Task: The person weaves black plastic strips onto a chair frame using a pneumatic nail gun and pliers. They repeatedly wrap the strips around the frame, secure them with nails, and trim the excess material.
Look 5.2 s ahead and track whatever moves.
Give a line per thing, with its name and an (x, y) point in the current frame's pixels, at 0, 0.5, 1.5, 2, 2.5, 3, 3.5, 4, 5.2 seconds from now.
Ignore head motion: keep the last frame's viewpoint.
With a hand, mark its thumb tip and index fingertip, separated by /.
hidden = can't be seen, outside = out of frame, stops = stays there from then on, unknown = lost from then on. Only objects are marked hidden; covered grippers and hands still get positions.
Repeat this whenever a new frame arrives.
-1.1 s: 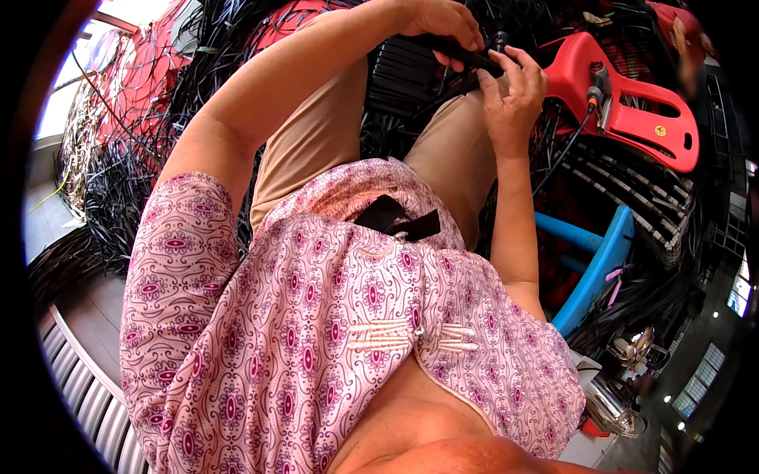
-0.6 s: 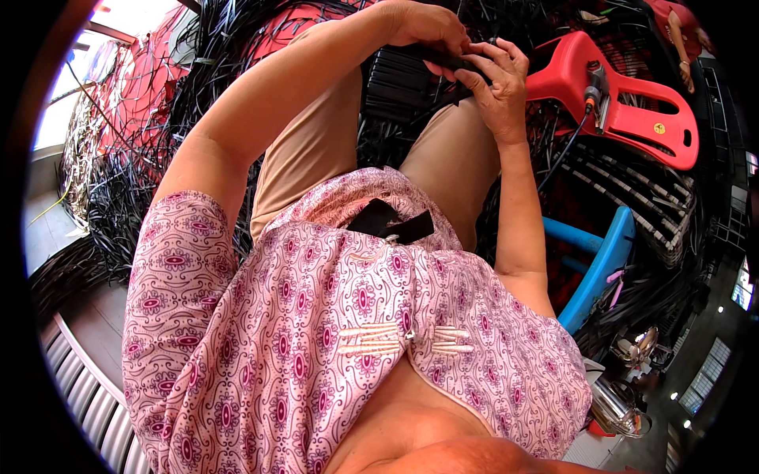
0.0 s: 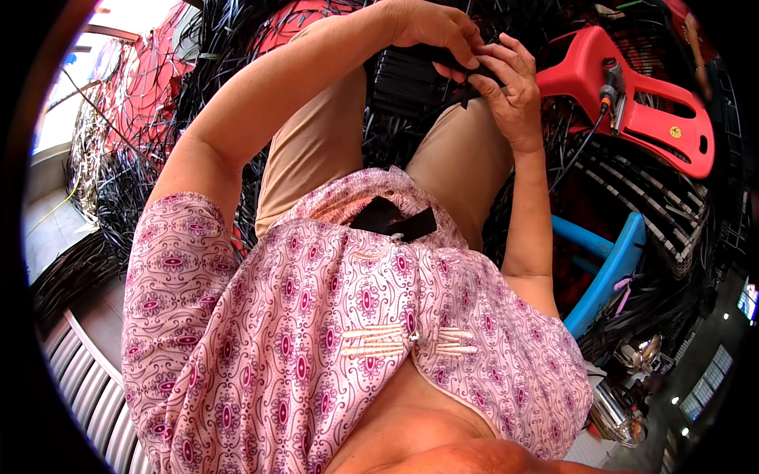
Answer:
gray pneumatic nail gun: (611, 87) (611, 87) (611, 87) (611, 87) (619, 84) (615, 89) (665, 118) (555, 168) (510, 132)
black woven chair frame: (413, 73) (409, 76) (411, 73) (444, 29) outside outside (460, 29) (427, 43) (422, 47)
left hand: (473, 65)/(477, 66) (477, 65)/(483, 70) (464, 59)/(463, 56) (466, 72)/(466, 54) (459, 66)/(460, 60) (462, 78)/(464, 69) (479, 26)/(477, 23) (519, 16)/(511, 12) (518, 17)/(512, 13)
right hand: (472, 76)/(480, 55) (471, 96)/(471, 83) (469, 60)/(471, 53) (518, 49)/(525, 31) (602, 91)/(617, 98) (602, 90)/(615, 93) (645, 134)/(667, 122) (534, 194)/(567, 158) (495, 179)/(541, 133)

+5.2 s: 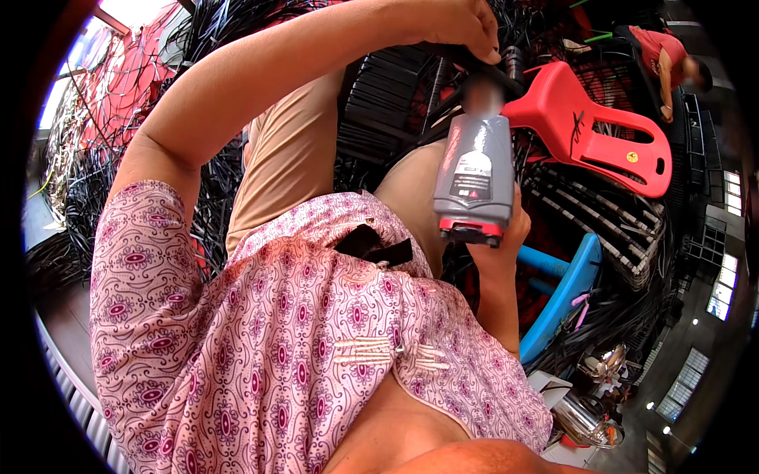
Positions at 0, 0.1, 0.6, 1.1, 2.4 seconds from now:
gray pneumatic nail gun: (477, 168) (489, 172) (599, 128) (582, 100) (584, 169)
black woven chair frame: (401, 85) (398, 87) (461, 17) (470, 18) (409, 86)
pink-handled pliers: (581, 308) (581, 308) (581, 308) (581, 308) (629, 313)
left hand: (489, 61)/(483, 57) (487, 59)/(478, 56) (417, 112)/(416, 107) (416, 143)/(422, 127) (426, 205)/(426, 194)
right hand: (456, 207)/(500, 165) (464, 210)/(498, 172) (566, 140)/(569, 131) (557, 106)/(574, 110) (633, 329)/(632, 331)

